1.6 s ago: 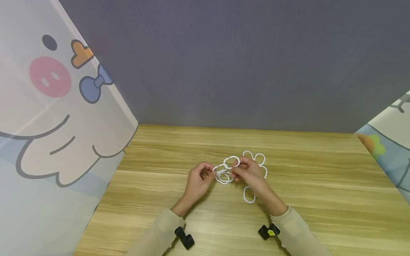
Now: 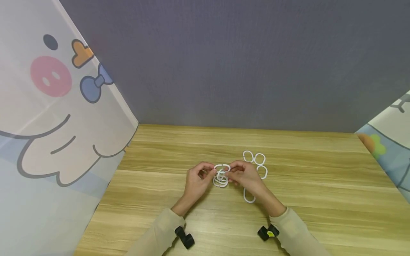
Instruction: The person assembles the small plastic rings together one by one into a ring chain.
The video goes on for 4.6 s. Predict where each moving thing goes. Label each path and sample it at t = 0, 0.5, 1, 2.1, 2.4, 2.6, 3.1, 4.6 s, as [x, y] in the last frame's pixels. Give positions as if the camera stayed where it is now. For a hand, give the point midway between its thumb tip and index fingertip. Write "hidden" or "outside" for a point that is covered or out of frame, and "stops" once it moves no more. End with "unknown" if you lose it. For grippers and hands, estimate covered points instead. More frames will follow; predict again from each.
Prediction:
white plastic ring: [249, 195] [249, 195] [249, 195] [246, 196] [245, 193] [245, 186] [243, 167] [229, 168]
right hand: [226, 176] [233, 169] [244, 180] [248, 193] [248, 190] [249, 183] [246, 164] [233, 176]

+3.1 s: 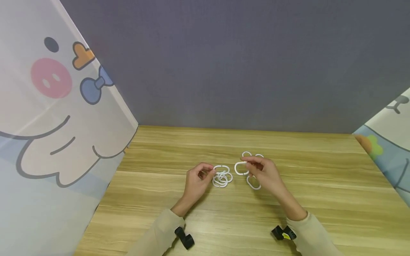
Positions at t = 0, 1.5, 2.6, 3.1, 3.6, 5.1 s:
white plastic ring: [242, 168] [228, 169] [229, 169] [224, 173] stops
right hand: [245, 164] [232, 176] [230, 179] [224, 183] [227, 183] [249, 181]

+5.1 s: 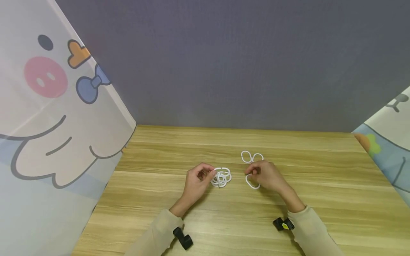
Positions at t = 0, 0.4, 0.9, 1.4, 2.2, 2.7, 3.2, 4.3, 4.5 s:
white plastic ring: [252, 181] [249, 186] [247, 184] [247, 165] [236, 162] [230, 165] [227, 168] [231, 175] [231, 176]
right hand: [248, 179] [247, 183] [247, 180] [248, 161] [244, 164] [234, 175] [231, 178] [237, 174] [238, 176]

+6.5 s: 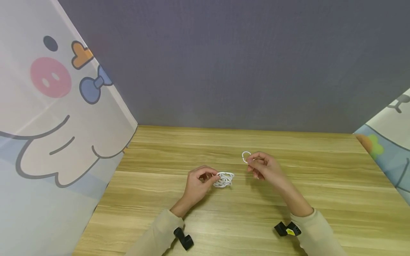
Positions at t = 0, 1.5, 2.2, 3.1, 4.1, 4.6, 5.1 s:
white plastic ring: hidden [260, 173] [262, 175] [251, 169] [235, 175] stops
right hand: [249, 164] [266, 171] [266, 173] [254, 166] [238, 171] stops

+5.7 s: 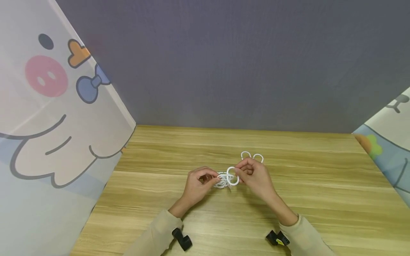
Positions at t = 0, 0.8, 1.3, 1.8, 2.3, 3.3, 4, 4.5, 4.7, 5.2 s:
white plastic ring: [233, 176] [233, 177] [234, 171] [233, 166] [230, 165] [222, 173] stops
right hand: [236, 173] [236, 174] [237, 167] [241, 167] [238, 170] [230, 179] [253, 159] [259, 158] [260, 158] [262, 161]

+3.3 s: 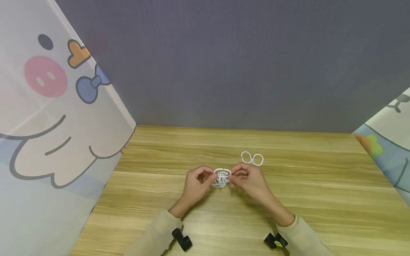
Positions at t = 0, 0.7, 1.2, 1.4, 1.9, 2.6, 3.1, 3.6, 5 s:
white plastic ring: [258, 159] [258, 159] [258, 159] [257, 159] [257, 160] [259, 163] [260, 167] [259, 165] [241, 169]
right hand: [230, 179] [253, 159] [259, 158] [260, 158] [262, 161] [265, 163] [264, 164] [264, 162] [243, 164]

